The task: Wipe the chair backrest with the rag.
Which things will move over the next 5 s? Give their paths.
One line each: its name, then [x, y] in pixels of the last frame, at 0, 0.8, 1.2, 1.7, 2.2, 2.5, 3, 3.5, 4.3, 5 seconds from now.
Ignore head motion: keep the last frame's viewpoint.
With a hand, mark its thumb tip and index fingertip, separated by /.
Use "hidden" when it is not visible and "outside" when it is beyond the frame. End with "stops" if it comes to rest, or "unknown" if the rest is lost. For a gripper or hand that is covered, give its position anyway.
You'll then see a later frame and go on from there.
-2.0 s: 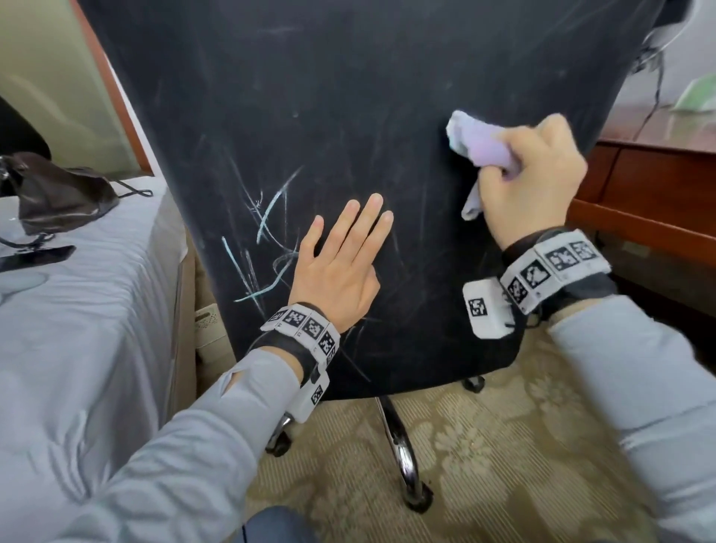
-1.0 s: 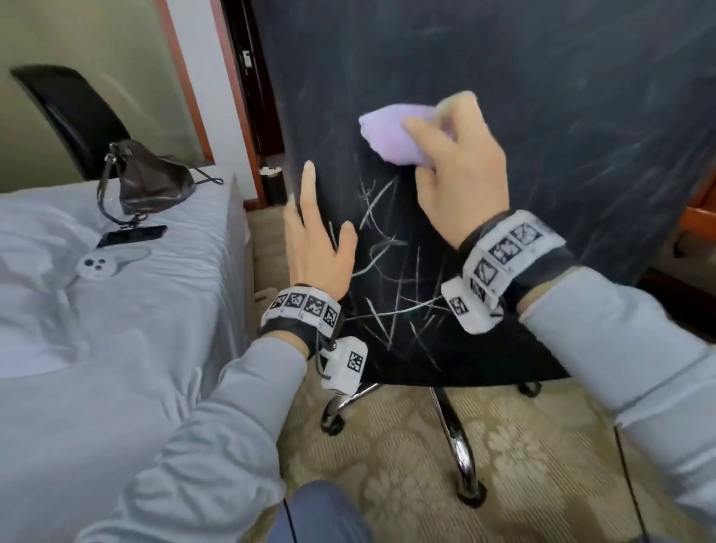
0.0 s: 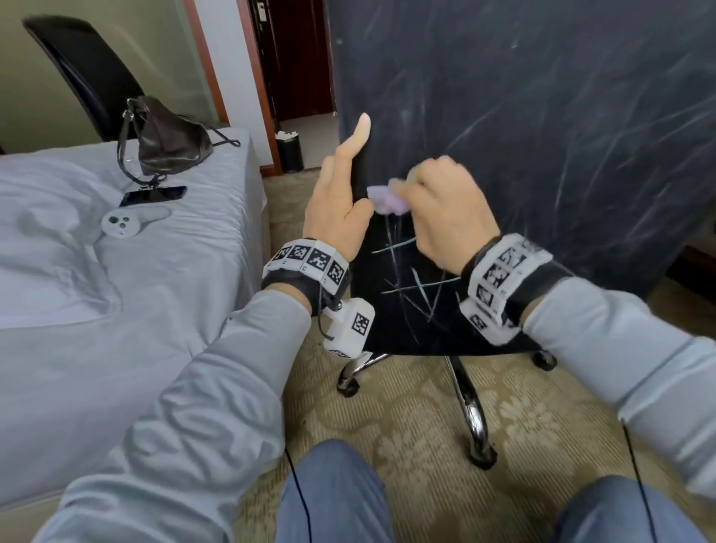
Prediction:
light purple rag: [388, 198] [384, 202] [417, 174] [401, 234] [415, 273] [400, 320] [407, 299] [419, 295] [462, 221] [475, 285]
left hand: [362, 206]/[360, 126] [379, 216]/[371, 127] [380, 285]/[354, 208] [375, 264]/[358, 221] [371, 263]/[357, 222] [367, 262]/[351, 223] [361, 259]/[359, 252] [372, 285]/[353, 277] [364, 280]/[347, 272] [380, 288]/[361, 282]
right hand: [420, 196]/[403, 185] [413, 212]/[398, 211] [455, 194]/[432, 181] [433, 236]/[419, 237] [446, 276]/[433, 277] [424, 327]/[414, 325] [437, 309]/[421, 307] [452, 307]/[436, 307] [500, 225]/[478, 224] [475, 272]/[477, 279]

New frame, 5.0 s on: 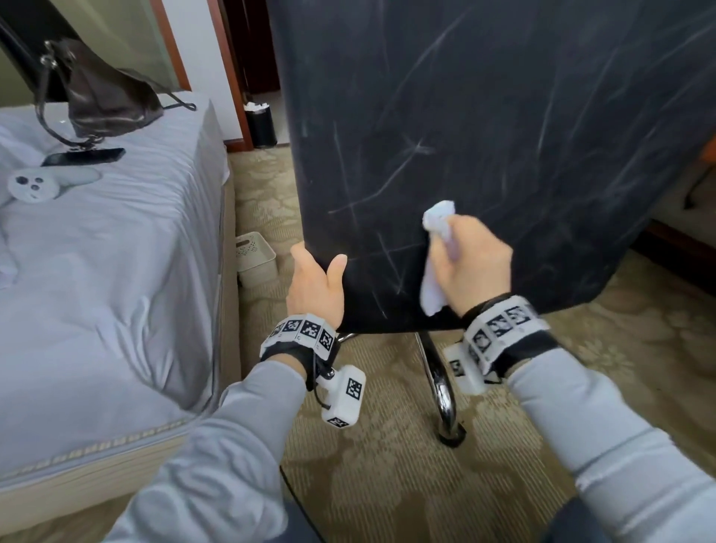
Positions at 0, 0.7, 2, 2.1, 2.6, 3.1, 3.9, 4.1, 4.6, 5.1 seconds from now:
light purple rag: [437, 249] [416, 264] [439, 286] [401, 296] [401, 295] [386, 218] [375, 203] outside outside [330, 173]
left hand: [334, 256]/[313, 249] [339, 258]/[315, 252] [349, 263]/[325, 257] [347, 261]/[323, 256] [347, 262]/[323, 257] [344, 259]/[321, 255] [339, 261]/[316, 251] [340, 264]/[320, 251] [337, 270]/[319, 253] [328, 271]/[315, 253]
right hand: [437, 233]/[439, 242] [420, 255]/[417, 257] [448, 244]/[452, 250] [411, 258]/[413, 264] [407, 254]/[412, 261] [387, 188]/[387, 187] [402, 195]/[368, 175] outside outside/[321, 3] [349, 163]/[333, 167]

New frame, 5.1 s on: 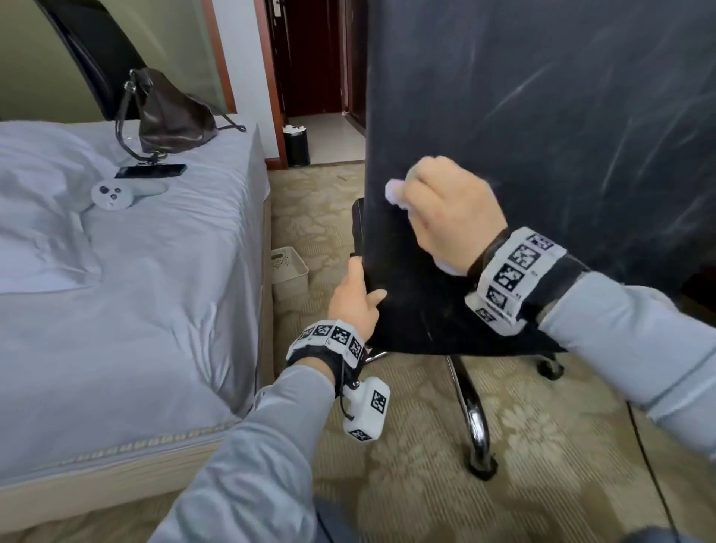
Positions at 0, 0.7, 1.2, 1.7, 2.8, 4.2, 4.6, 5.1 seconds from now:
light purple rag: [402, 199] [422, 278] [431, 329] [453, 306] [448, 326] outside outside outside
left hand: [379, 290]/[368, 271] [379, 288]/[367, 267] [376, 289]/[366, 267] [386, 297]/[360, 261] [408, 308]/[340, 262] [384, 129]/[323, 116] [407, 133]/[341, 127] [411, 133]/[343, 129]
right hand: [420, 191]/[405, 194] [444, 290]/[425, 283] [453, 338]/[436, 329] [470, 309]/[458, 303] [462, 329]/[449, 327] outside outside outside

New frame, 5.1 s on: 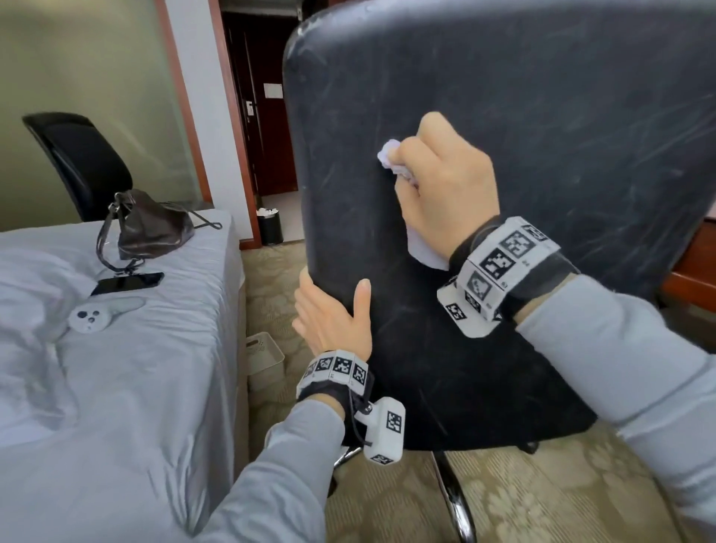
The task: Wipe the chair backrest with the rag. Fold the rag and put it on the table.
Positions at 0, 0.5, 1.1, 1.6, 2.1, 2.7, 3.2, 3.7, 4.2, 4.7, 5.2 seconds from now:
light purple rag: [403, 179] [512, 180] [513, 232] [530, 242] [623, 222] [613, 252] [524, 393] [551, 383] [586, 426] [549, 441] [642, 466]
left hand: [364, 278]/[309, 272] [372, 291]/[328, 257] [397, 332]/[390, 263] [426, 360]/[429, 289] [422, 373]/[435, 307] [463, 376]/[433, 313] [454, 376]/[427, 314] [437, 389]/[427, 325] [443, 383]/[425, 322] [448, 391]/[430, 332] [668, 494]/[634, 469]
right hand: [417, 173]/[400, 171] [523, 178]/[510, 174] [525, 246]/[511, 242] [545, 249]/[528, 249] [650, 200]/[635, 204] [631, 254]/[610, 257] [522, 394]/[513, 390] [554, 373]/[558, 379] [593, 422]/[590, 420] [555, 445]/[555, 448] [638, 453]/[651, 443]

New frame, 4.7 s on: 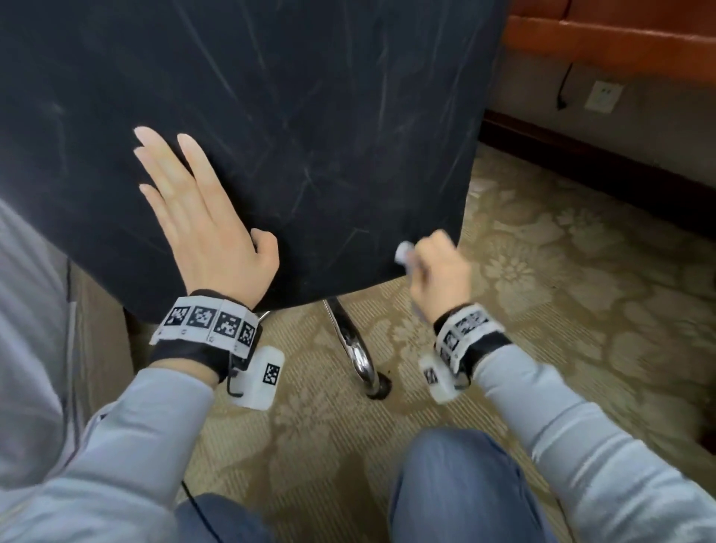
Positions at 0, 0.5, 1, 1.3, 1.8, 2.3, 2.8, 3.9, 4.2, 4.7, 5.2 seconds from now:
light purple rag: [408, 263] [481, 260] outside hidden hidden hidden hidden hidden hidden hidden outside
left hand: [256, 234]/[192, 150] [499, 282]/[473, 266] outside unknown
right hand: [416, 267]/[413, 269] [482, 248]/[494, 232] unknown

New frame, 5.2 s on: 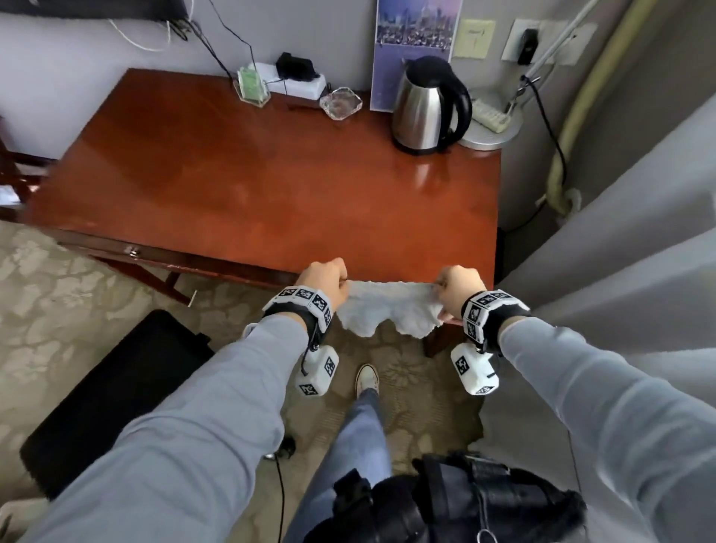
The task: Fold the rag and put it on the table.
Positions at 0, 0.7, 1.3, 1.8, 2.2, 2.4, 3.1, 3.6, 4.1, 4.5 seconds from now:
light purple rag: [389, 306] [402, 250] [394, 225] [397, 239] [372, 227] [376, 219] [382, 227] [385, 236] [323, 185] [208, 153]
left hand: [340, 278]/[343, 281] [361, 204]/[365, 200] [348, 225]/[329, 219] [346, 246]/[337, 255] [312, 237]/[315, 231] [329, 237]/[336, 228] [383, 262]/[381, 259] [350, 265]/[342, 256] [289, 216]/[285, 209] [177, 181]/[173, 172]
right hand: [443, 288]/[438, 286] [441, 205]/[441, 210] [418, 190]/[408, 192] [375, 197]/[353, 189] [355, 179]/[350, 173] [379, 177]/[370, 173] [420, 213]/[406, 199] [397, 197]/[402, 195] [345, 151]/[335, 142] [224, 117]/[208, 110]

